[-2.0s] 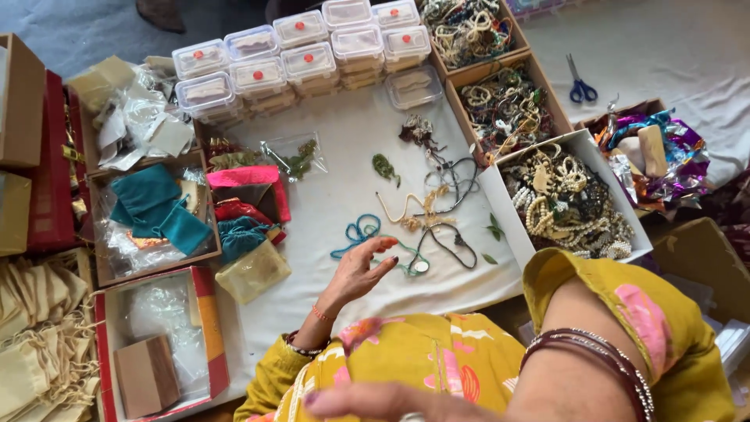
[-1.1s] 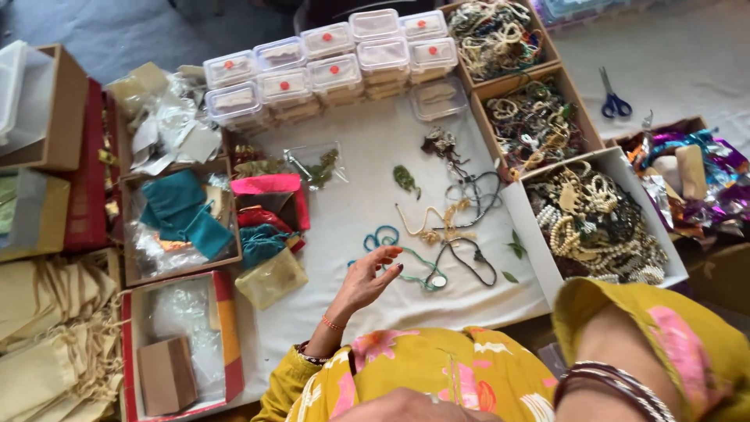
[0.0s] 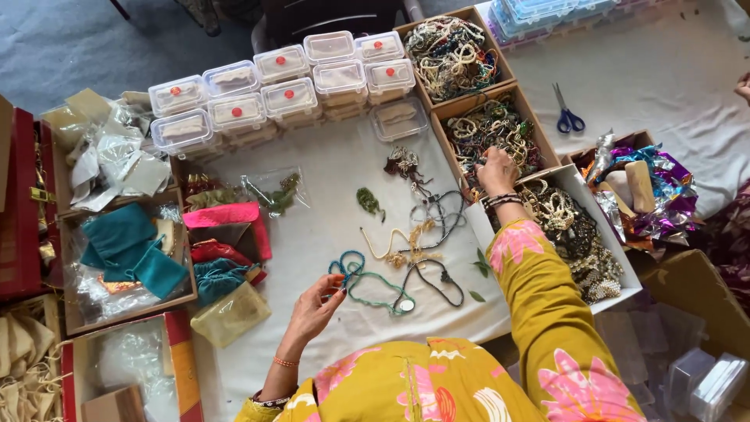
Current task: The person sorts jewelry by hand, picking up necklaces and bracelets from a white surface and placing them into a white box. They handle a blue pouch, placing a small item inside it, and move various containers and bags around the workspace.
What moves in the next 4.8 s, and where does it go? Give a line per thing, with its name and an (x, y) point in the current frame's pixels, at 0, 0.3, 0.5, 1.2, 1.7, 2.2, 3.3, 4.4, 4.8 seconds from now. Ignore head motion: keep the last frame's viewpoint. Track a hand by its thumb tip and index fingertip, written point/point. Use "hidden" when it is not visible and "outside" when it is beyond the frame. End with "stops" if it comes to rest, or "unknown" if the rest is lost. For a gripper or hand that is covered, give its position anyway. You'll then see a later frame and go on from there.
white bead strand: hidden (493, 149) (503, 149) (499, 195) (410, 263) (366, 275) (400, 210) (402, 193) (402, 193)
left hand: (344, 291)/(344, 277) (344, 290)/(344, 277) (348, 292)/(349, 277) (365, 294)/(366, 278) (388, 294)/(391, 291) (338, 270)/(348, 257) (341, 288)/(342, 277) (313, 283)/(317, 278) (312, 281)/(316, 277)
right hand: (475, 165)/(487, 154) (494, 148)/(493, 143) (523, 138)/(521, 132) (525, 183)/(522, 168) (444, 243)/(435, 229) (395, 293)/(392, 286) (406, 208)/(402, 203) (469, 161)/(456, 148) (504, 140)/(500, 135)

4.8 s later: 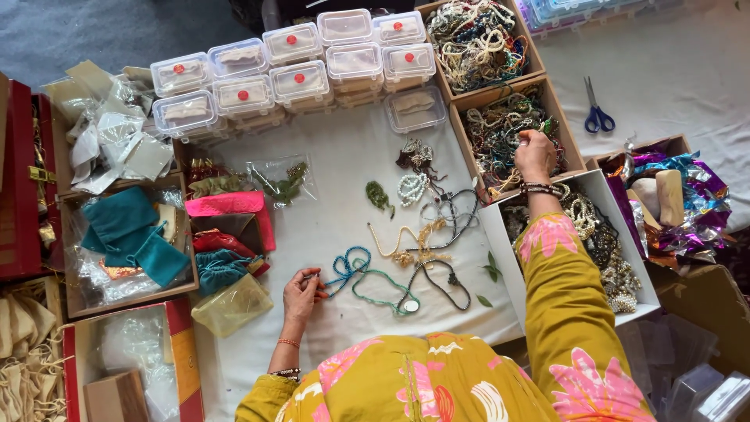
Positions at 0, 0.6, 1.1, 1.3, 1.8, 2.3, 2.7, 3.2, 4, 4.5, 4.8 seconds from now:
cream bead strand: hidden (514, 151) (556, 162) (524, 202) (405, 264) (366, 267) (381, 289) (374, 281) (355, 256) (348, 227) (347, 218)
left hand: (315, 276)/(319, 271) (315, 275)/(319, 270) (318, 275)/(322, 270) (338, 270)/(340, 262) (375, 283)/(378, 287) (321, 263)/(328, 243) (379, 287)/(388, 286) (371, 282)/(379, 281) (344, 256)/(347, 254) (344, 227)/(344, 214) (344, 230)/(351, 214)
right hand: (525, 139)/(520, 134) (520, 149)/(523, 147) (615, 118)/(616, 121) (550, 174)/(548, 170) (437, 250)/(434, 245) (407, 284)/(411, 276) (386, 285)/(387, 275) (377, 292)/(368, 280) (375, 256)/(376, 250) (355, 226)/(350, 214) (396, 217)/(389, 208)

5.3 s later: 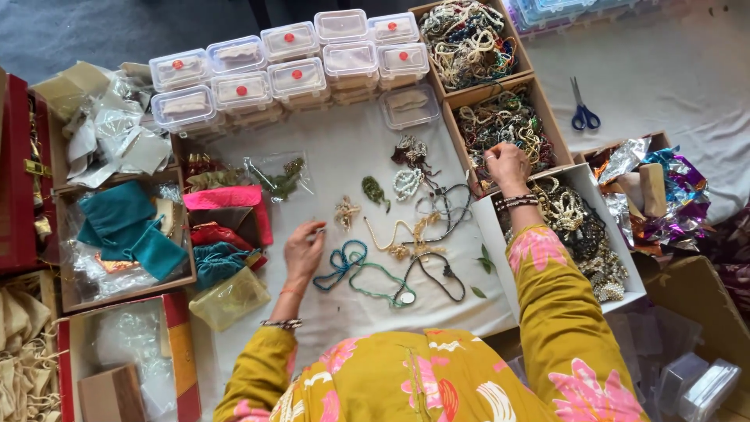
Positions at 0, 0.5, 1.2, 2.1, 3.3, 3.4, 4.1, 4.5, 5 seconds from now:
thin dark bead strand: hidden hidden (519, 146) (391, 249) (363, 259) (361, 258) (357, 258) (369, 250) (376, 257)
pale gold bead strand: hidden hidden hidden hidden hidden hidden (519, 133) (466, 210) (390, 248)
left hand: (322, 232)/(323, 223) (285, 254)/(285, 246) (297, 250)/(300, 239) (344, 265)/(349, 264) (362, 264)/(368, 262) (359, 263)/(364, 261) (357, 261)/(364, 258) (366, 256)/(373, 251) (371, 254)/(381, 254)
right hand: (488, 152)/(490, 153) (488, 148)/(495, 157) (541, 132)/(533, 133) (437, 235)/(436, 237) (491, 149)/(488, 149) (496, 149)/(492, 150) (564, 117)/(561, 111) (489, 183)/(483, 181) (397, 236)/(396, 234)

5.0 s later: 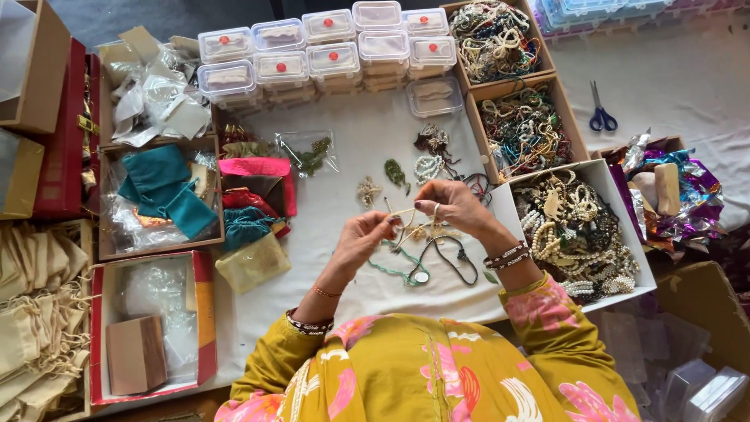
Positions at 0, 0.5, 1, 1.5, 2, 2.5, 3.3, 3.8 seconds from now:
thin dark bead strand: (395, 225) (350, 204) (396, 226) (426, 233) (489, 224) (474, 228) stops
pale gold bead strand: (409, 218) (388, 206) (400, 228) (424, 228) (488, 222) (473, 226) stops
left hand: (391, 223)/(400, 224) (339, 205)/(349, 200) (389, 231)/(393, 228) (394, 238)/(397, 225) (367, 245)/(368, 237) (342, 251)/(342, 241) (337, 260)/(339, 266) (334, 259)/(336, 265)
right hand: (417, 206)/(415, 205) (425, 218)/(422, 213) (399, 231)/(396, 215) (450, 230)/(452, 226) (499, 218)/(503, 216) (514, 211)/(517, 206) (408, 271)/(414, 276) (410, 262)/(417, 273)

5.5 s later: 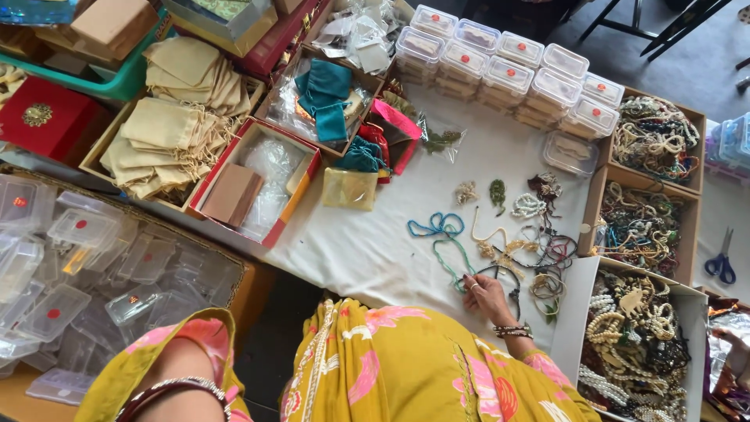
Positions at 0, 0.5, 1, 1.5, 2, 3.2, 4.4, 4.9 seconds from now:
green bead necklace with pendant: (454, 261) (450, 261) (454, 256) (456, 258) (457, 243) (462, 250) (465, 231) (454, 237)
teal velvet pouch: (330, 123) (330, 123) (335, 119) (340, 124) (439, 223) (460, 228) (482, 219) (482, 219)
right hand: (467, 276)/(465, 288) (464, 274)/(463, 287) (469, 273)/(467, 286) (470, 276)/(467, 289) (455, 255)/(445, 258) (451, 265)/(469, 258) (474, 245)/(468, 246) (455, 252)/(456, 247)

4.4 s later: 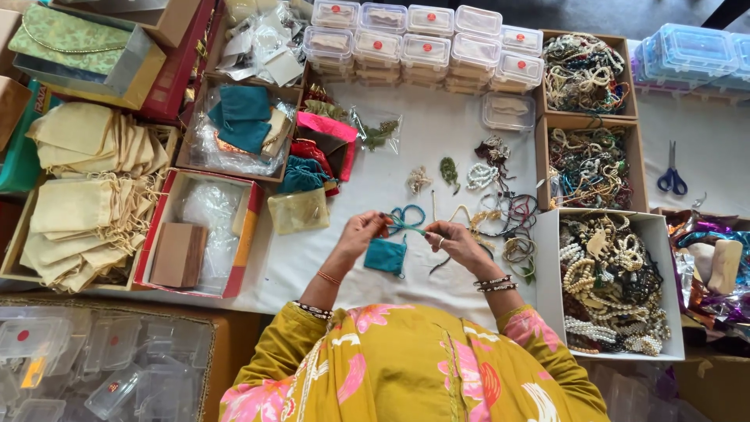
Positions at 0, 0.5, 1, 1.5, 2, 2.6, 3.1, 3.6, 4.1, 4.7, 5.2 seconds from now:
green bead necklace with pendant: (411, 229) (402, 239) (414, 239) (411, 238) (402, 251) (408, 256) (426, 249) (415, 255) (429, 249) hidden hidden
teal velvet pouch: (386, 256) (386, 256) (386, 256) (386, 256) (386, 256) (386, 256) (395, 240) (415, 252) (417, 243) (419, 218) (432, 235)
left hand: (382, 216)/(391, 223) (394, 223)/(402, 224) (414, 239)/(418, 247) (407, 231)/(410, 235) (396, 245)/(405, 242) (404, 250)/(408, 242) (404, 255)/(397, 253) (408, 251)/(404, 250) (418, 256)/(414, 255) (409, 231)/(405, 233) (413, 234)/(410, 235)
right hand: (428, 235)/(423, 237) (409, 251)/(409, 245) (419, 238)/(416, 226) (416, 238)/(411, 230) (409, 254)/(404, 241) (415, 262)/(406, 248) (429, 247)/(425, 240) (415, 251)/(408, 247) (427, 255)/(428, 250) (419, 245)/(420, 228) (418, 239)/(423, 237)

